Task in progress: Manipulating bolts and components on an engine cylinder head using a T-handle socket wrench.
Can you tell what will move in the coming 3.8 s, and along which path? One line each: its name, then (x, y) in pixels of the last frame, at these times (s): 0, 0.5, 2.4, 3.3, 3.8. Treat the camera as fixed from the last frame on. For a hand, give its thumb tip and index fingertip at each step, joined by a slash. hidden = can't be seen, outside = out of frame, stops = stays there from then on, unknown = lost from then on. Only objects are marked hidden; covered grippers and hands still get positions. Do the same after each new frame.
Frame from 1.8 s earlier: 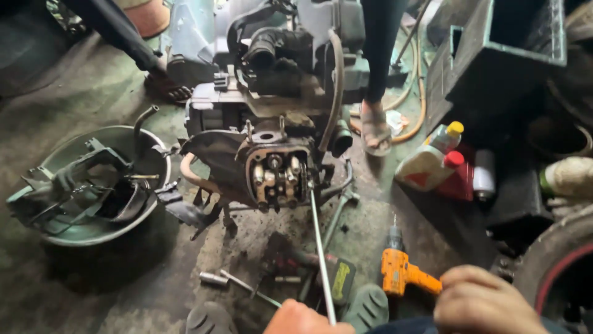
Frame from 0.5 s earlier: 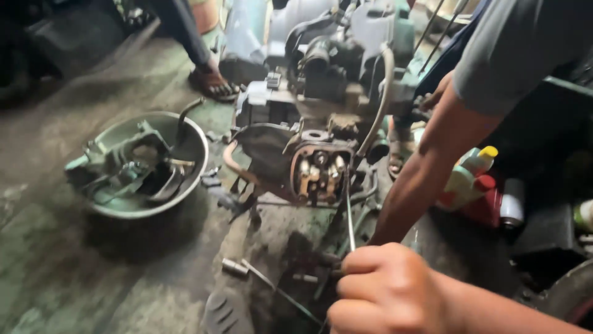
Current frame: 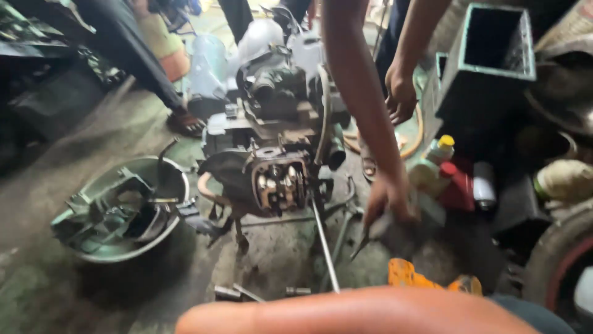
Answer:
long T-handle socket wrench: (325, 246) hidden (330, 237) (321, 243) (314, 224)
dark Y-shaped socket wrench: hidden hidden (366, 304) (350, 314) hidden
large chrome deep socket: (228, 293) (228, 293) (193, 229) hidden hidden
right hand: (223, 333)/(238, 323) (321, 264)/(337, 223) (353, 310)/(345, 302) (335, 331)/(324, 305) outside/(320, 282)

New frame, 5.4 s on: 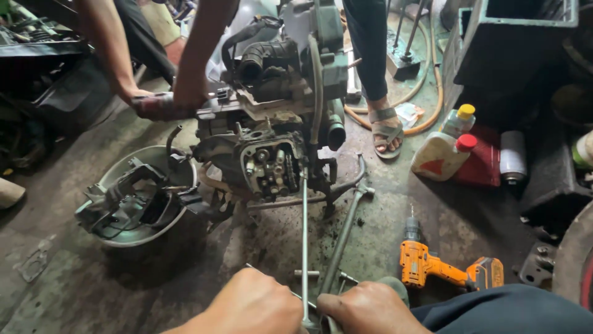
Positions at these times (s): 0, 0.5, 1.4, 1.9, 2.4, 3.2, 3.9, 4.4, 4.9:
long T-handle socket wrench: (305, 249) (307, 250) (310, 251) (315, 250) (313, 247) (316, 261) (293, 245) (279, 246) (297, 245)
dark Y-shaped socket wrench: (332, 325) (352, 302) (386, 262) hidden hidden (285, 311) stops
right hand: (340, 322)/(336, 311) (381, 311)/(374, 298) (373, 262)/(393, 247) (342, 305)/(317, 274) (319, 307)/(312, 270) (301, 320)/(313, 265) (284, 310)/outside (262, 312)/(281, 322) outside/(264, 307)

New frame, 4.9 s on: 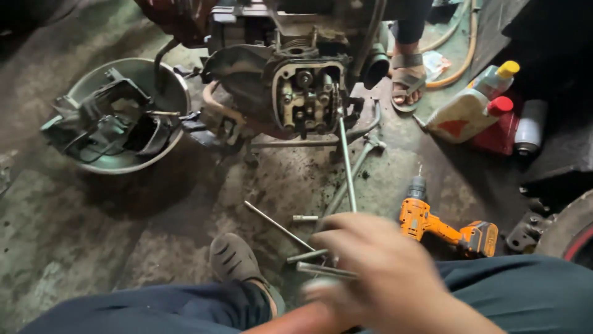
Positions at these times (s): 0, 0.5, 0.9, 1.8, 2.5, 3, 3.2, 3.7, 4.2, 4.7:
long T-handle socket wrench: (349, 181) (354, 198) (348, 185) (345, 196) (353, 193) (350, 187) (354, 167) (357, 176) (350, 175) (360, 180)
left hand: outside/(401, 315) (345, 301)/(351, 241) (354, 290)/(343, 283) (328, 270)/(319, 264) (332, 268)/(322, 264) (364, 283)/(347, 271) (383, 283)/(373, 284) (397, 260)/(388, 257) (418, 267)/(396, 241) (373, 254)/(377, 216)
right hand: (316, 293)/(322, 240) (378, 294)/(376, 267) (365, 294)/(359, 269) (374, 284)/(364, 266) (377, 278)/(373, 256) (382, 271)/(393, 268) (353, 269)/(365, 273) (346, 266)/(339, 245) (356, 278)/(335, 230) (400, 251)/(389, 232)

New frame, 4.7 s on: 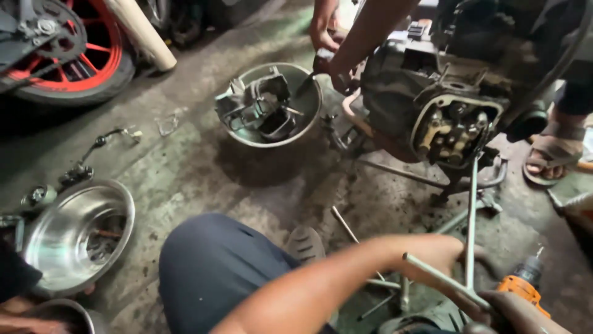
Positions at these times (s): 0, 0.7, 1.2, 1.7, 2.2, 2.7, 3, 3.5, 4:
long T-handle socket wrench: (472, 227) (498, 238) (488, 234) (500, 205) (482, 240) (456, 225) (467, 240) (469, 243) (458, 235)
left hand: (464, 302)/(482, 269) outside/(446, 311) (444, 319)/(431, 304) outside (488, 243)/(484, 210) (462, 222)/(469, 239) (472, 212)/(479, 229) (481, 218)/(486, 235) (471, 216)/(479, 233)
right hand: (487, 323)/(480, 298) (497, 292)/(541, 326) (476, 297)/(511, 317) (421, 283)/(449, 241) (461, 292)/(469, 269) (425, 313)/(472, 252) (468, 318)/outside (465, 285)/(445, 264) (437, 290)/(436, 264)

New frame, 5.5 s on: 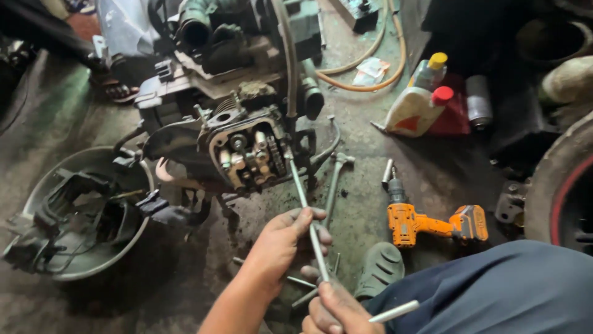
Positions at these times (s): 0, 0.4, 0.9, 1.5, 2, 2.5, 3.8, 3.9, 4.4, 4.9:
long T-handle socket wrench: (313, 234) (313, 240) (320, 235) (310, 253) (311, 245) (321, 231) (322, 244) (311, 259) (319, 252) (307, 253)
left hand: (307, 210)/(323, 218) (304, 210)/(321, 218) (299, 198)/(314, 210) (294, 208)/(314, 217) (291, 199)/(315, 206) (291, 197)/(312, 205) (294, 188)/(302, 198) (294, 189)/(303, 200) (298, 183)/(306, 194) (288, 184)/(300, 193)
right hand: (326, 290)/(302, 276) (315, 301)/(316, 266) outside/(385, 320) (335, 305)/(312, 291) (318, 303)/(305, 274) outside/(386, 300) outside/(339, 304) outside/(346, 301) outside (364, 329)/(367, 314)

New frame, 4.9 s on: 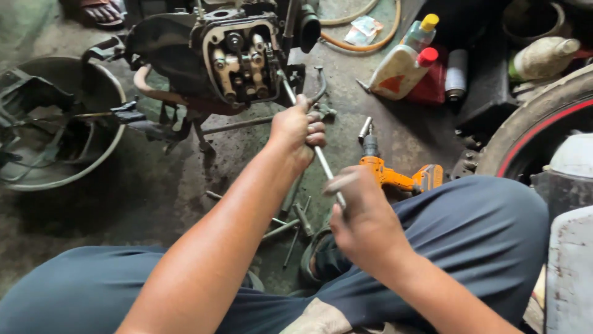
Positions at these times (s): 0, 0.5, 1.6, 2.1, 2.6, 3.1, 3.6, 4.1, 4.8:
left hand: (301, 94)/(311, 103) (294, 89)/(306, 97) (287, 93)/(302, 102) (293, 97)/(308, 104) (295, 92)/(311, 97) (301, 97)/(311, 99) (297, 95)/(312, 100) (288, 90)/(307, 97) (300, 98)/(308, 94)
right hand: (366, 197)/(368, 191) (383, 228)/(380, 222) (342, 234)/(341, 195) (340, 229)/(351, 204) (341, 235)/(345, 187) (358, 229)/(373, 207) (348, 232)/(362, 194) (353, 227)/(353, 186) (334, 232)/(319, 217)

